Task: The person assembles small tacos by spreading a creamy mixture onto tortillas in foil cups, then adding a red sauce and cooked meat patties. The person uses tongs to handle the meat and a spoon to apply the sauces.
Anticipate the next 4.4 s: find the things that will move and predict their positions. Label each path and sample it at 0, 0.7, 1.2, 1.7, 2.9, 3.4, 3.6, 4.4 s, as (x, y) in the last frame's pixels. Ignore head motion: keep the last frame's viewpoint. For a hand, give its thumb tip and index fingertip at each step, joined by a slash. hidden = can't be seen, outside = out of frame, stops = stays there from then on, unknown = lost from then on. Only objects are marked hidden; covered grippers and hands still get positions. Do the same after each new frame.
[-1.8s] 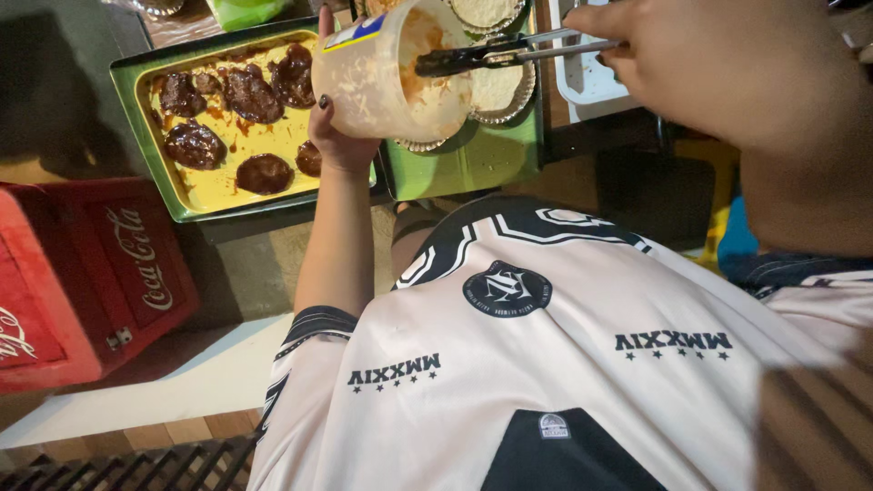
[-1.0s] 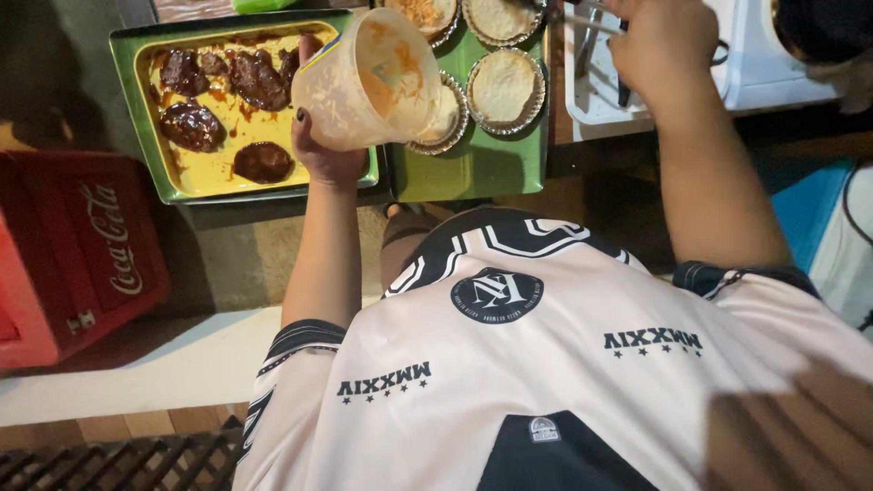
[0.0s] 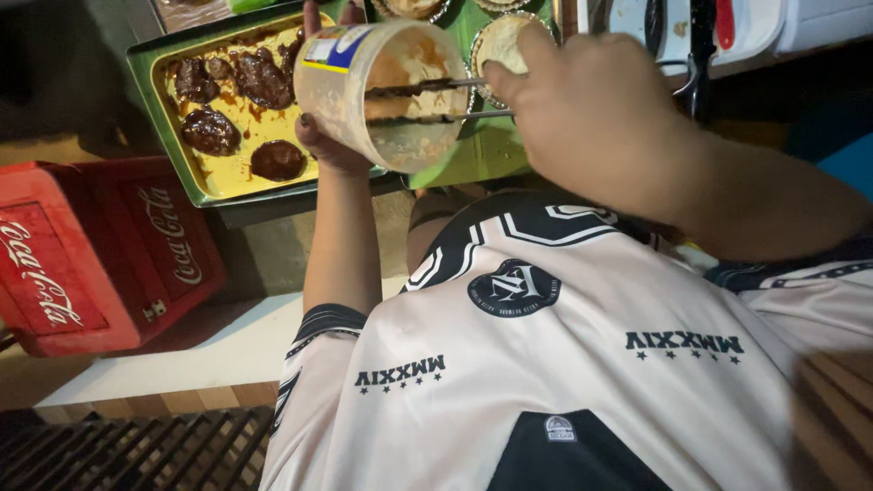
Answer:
translucent plastic tub with blue label: (385, 94) (396, 39) (356, 64) (357, 69) (380, 97) (401, 81) (407, 74) (415, 34)
metal tongs with black tips: (488, 95) outside outside outside (500, 60) (508, 58) (501, 58) hidden
left hand: (304, 120)/(308, 11) (324, 84)/outside (295, 122)/(296, 35) (294, 125)/(293, 41) (298, 125)/(307, 8) (328, 103)/outside (337, 98)/outside (323, 81)/outside
right hand: (535, 112)/(495, 71) (682, 22)/outside (651, 9)/outside (636, 11)/outside (619, 91)/(559, 48) (584, 67)/outside (561, 61)/outside unknown

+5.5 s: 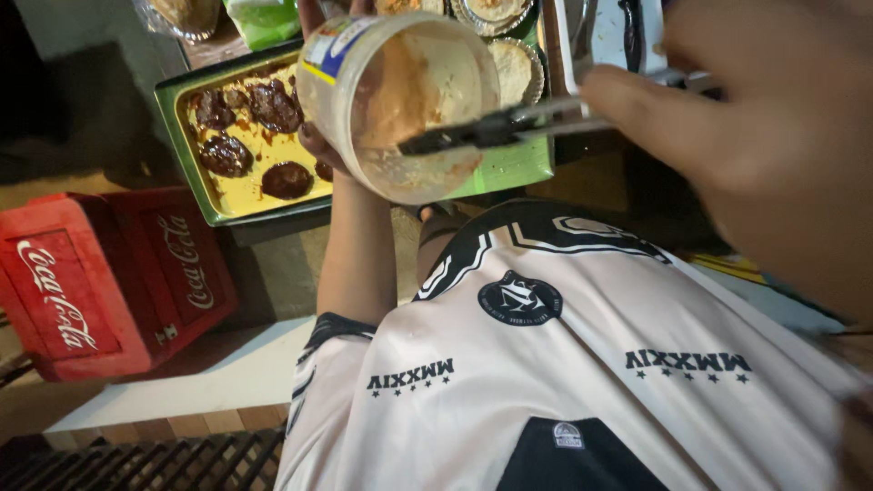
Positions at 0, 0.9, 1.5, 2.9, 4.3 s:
translucent plastic tub with blue label: (400, 105) (402, 91) (402, 101) (369, 101) (333, 149)
metal tongs with black tips: (559, 117) (466, 43) (523, 84) (484, 67) (523, 96)
left hand: (310, 127)/outside (315, 133)/(319, 4) (322, 138)/(309, 10) (309, 152)/(288, 62) (285, 204)/(262, 137)
right hand: (604, 123)/(565, 82) (527, 51)/outside (624, 113)/(614, 45) (533, 62)/(515, 34) (570, 111)/(557, 87)

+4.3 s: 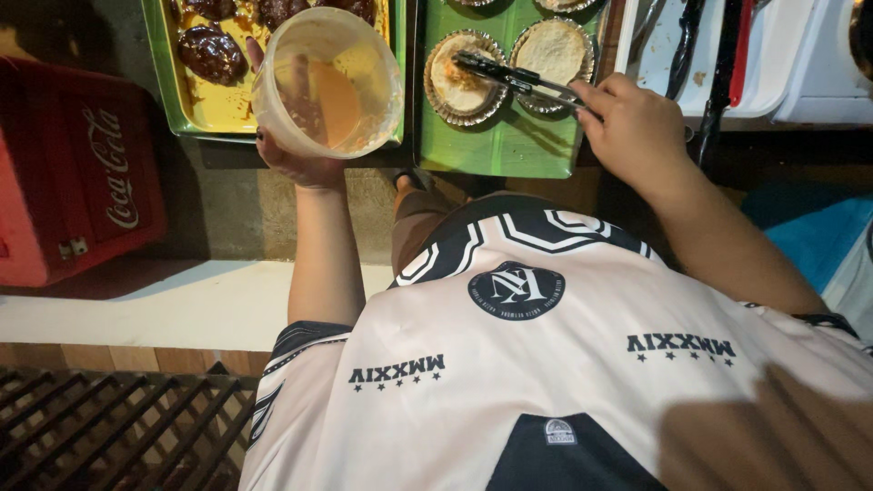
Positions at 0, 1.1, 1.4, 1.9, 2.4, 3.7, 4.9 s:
translucent plastic tub with blue label: (329, 85) (334, 123) (340, 104) (377, 67) (395, 57) (403, 71) (364, 60)
metal tongs with black tips: (539, 86) (542, 93) (580, 77) (469, 107) (510, 54) (492, 87) (550, 70)
left hand: (263, 133)/(246, 47) (264, 134)/(260, 38) (263, 121)/(275, 25) (290, 95)/outside (306, 79)/outside (316, 92)/outside (260, 63)/outside
right hand: (580, 115)/(574, 87) (587, 127)/(583, 93) (640, 125)/(635, 80) (529, 118)/(508, 71) (656, 98)/(658, 71) (543, 99)/(582, 43) (601, 104)/outside

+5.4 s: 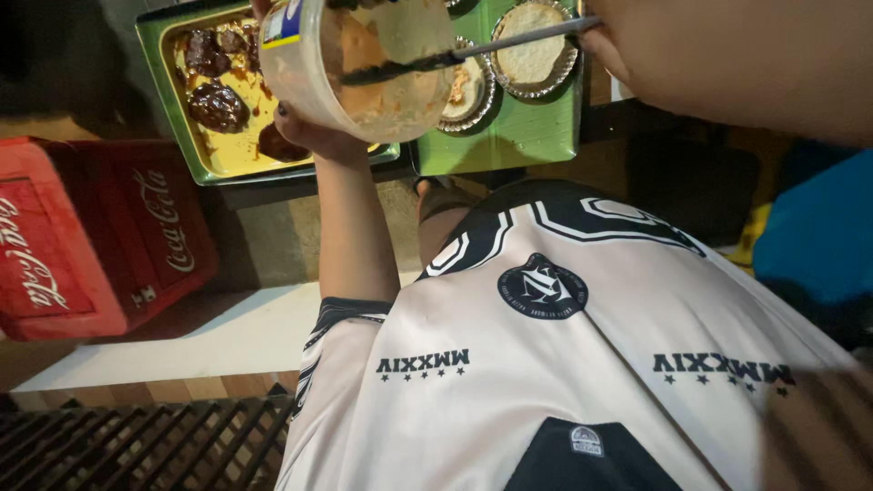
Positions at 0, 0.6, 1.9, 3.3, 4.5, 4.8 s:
translucent plastic tub with blue label: (357, 61) (324, 113) (328, 102) (325, 107) (326, 107) (345, 109)
metal tongs with black tips: (505, 38) (548, 80) (622, 70) (559, 96) (549, 89) outside
left hand: (285, 107)/outside (293, 164)/(303, 114) (281, 158)/(300, 95) (281, 162)/(297, 98) (280, 165)/(297, 97) (293, 170)/(302, 102)
right hand: (582, 52)/(605, 21) (611, 116)/(593, 66) (674, 122)/(670, 70) (624, 117)/(594, 89) (608, 112)/(585, 79) (623, 37)/outside

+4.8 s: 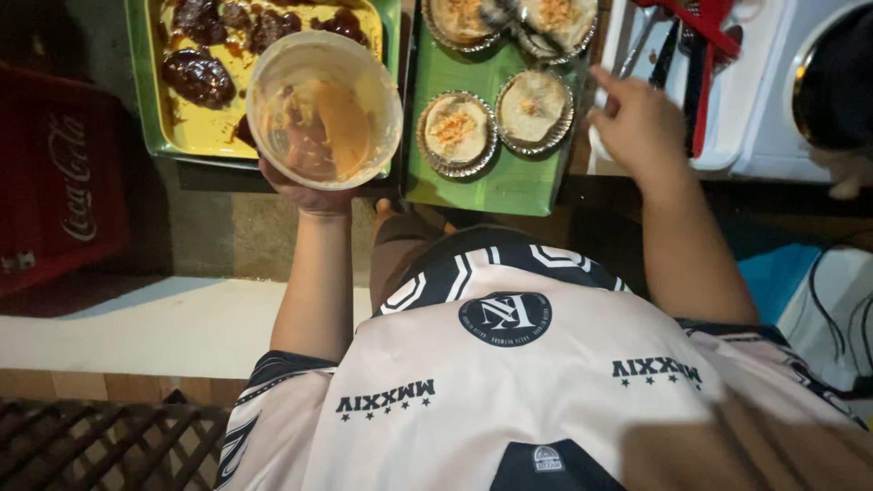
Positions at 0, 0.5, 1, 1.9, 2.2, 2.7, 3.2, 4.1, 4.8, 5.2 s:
translucent plastic tub with blue label: (325, 110) (291, 126) (319, 108) (306, 105) (313, 100) (325, 90) (330, 89) (340, 93) (330, 113) (330, 107)
metal tongs with black tips: (559, 48) (646, 52) (640, 43) (612, 111) (591, 131) (580, 164) (583, 125) (586, 140) (632, 48) (640, 60)
left hand: (254, 159)/(279, 92) (235, 164)/(258, 101) (254, 151)/(285, 90) (244, 148)/(276, 85) (250, 145)/(285, 83) (258, 133)/(295, 72) (262, 134)/(302, 69) (270, 135)/(309, 69) (263, 156)/(297, 93) (262, 149)/(294, 86)
right hand: (591, 117)/(592, 72) (666, 101)/(682, 54) (657, 96)/(671, 50) (647, 161)/(648, 121) (623, 182)/(623, 143) (611, 200)/(606, 165) (611, 174)/(611, 138) (618, 189)/(620, 147) (647, 93)/(657, 46) (650, 97)/(655, 59)

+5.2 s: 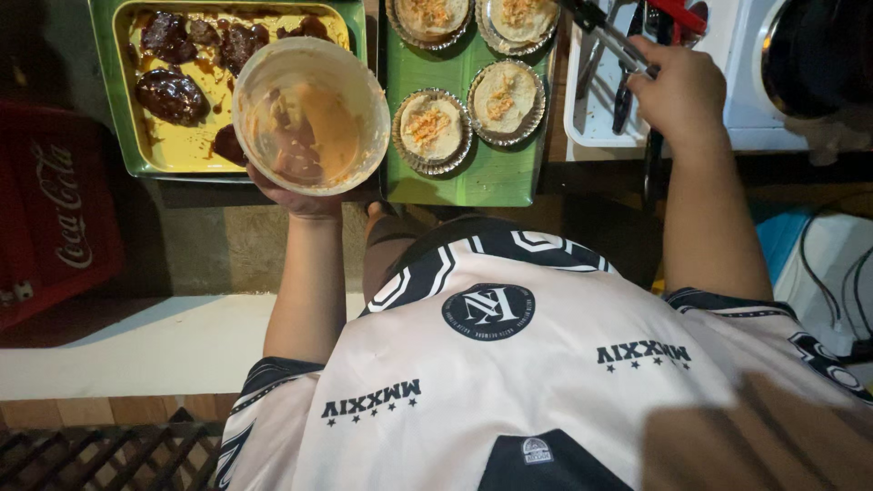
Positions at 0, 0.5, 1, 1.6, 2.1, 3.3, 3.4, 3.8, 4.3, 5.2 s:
translucent plastic tub with blue label: (311, 116) (312, 113) (309, 110) (324, 101) (320, 102) (319, 103) (319, 103) (314, 120) (290, 139) (284, 125)
metal tongs with black tips: (617, 44) (594, 41) (602, 83) (575, 123) (550, 140) (567, 120) (562, 124) (563, 83) (523, 14) (578, 117)
left hand: (247, 164)/(274, 98) (249, 160)/(277, 94) (245, 159)/(275, 95) (255, 149)/(292, 83) (254, 152)/(291, 85) (252, 149)/(287, 84) (254, 149)/(289, 84) (253, 167)/(282, 99) (233, 185)/(257, 120) (231, 158)/(264, 95)
right hand: (629, 80)/(631, 41) (616, 84)/(622, 45) (631, 129)/(633, 92) (602, 173)/(602, 135) (586, 181)/(580, 146) (598, 171)/(597, 131) (592, 175)/(591, 135) (592, 127)/(591, 85) (559, 48)/(549, 8) (614, 156)/(610, 119)

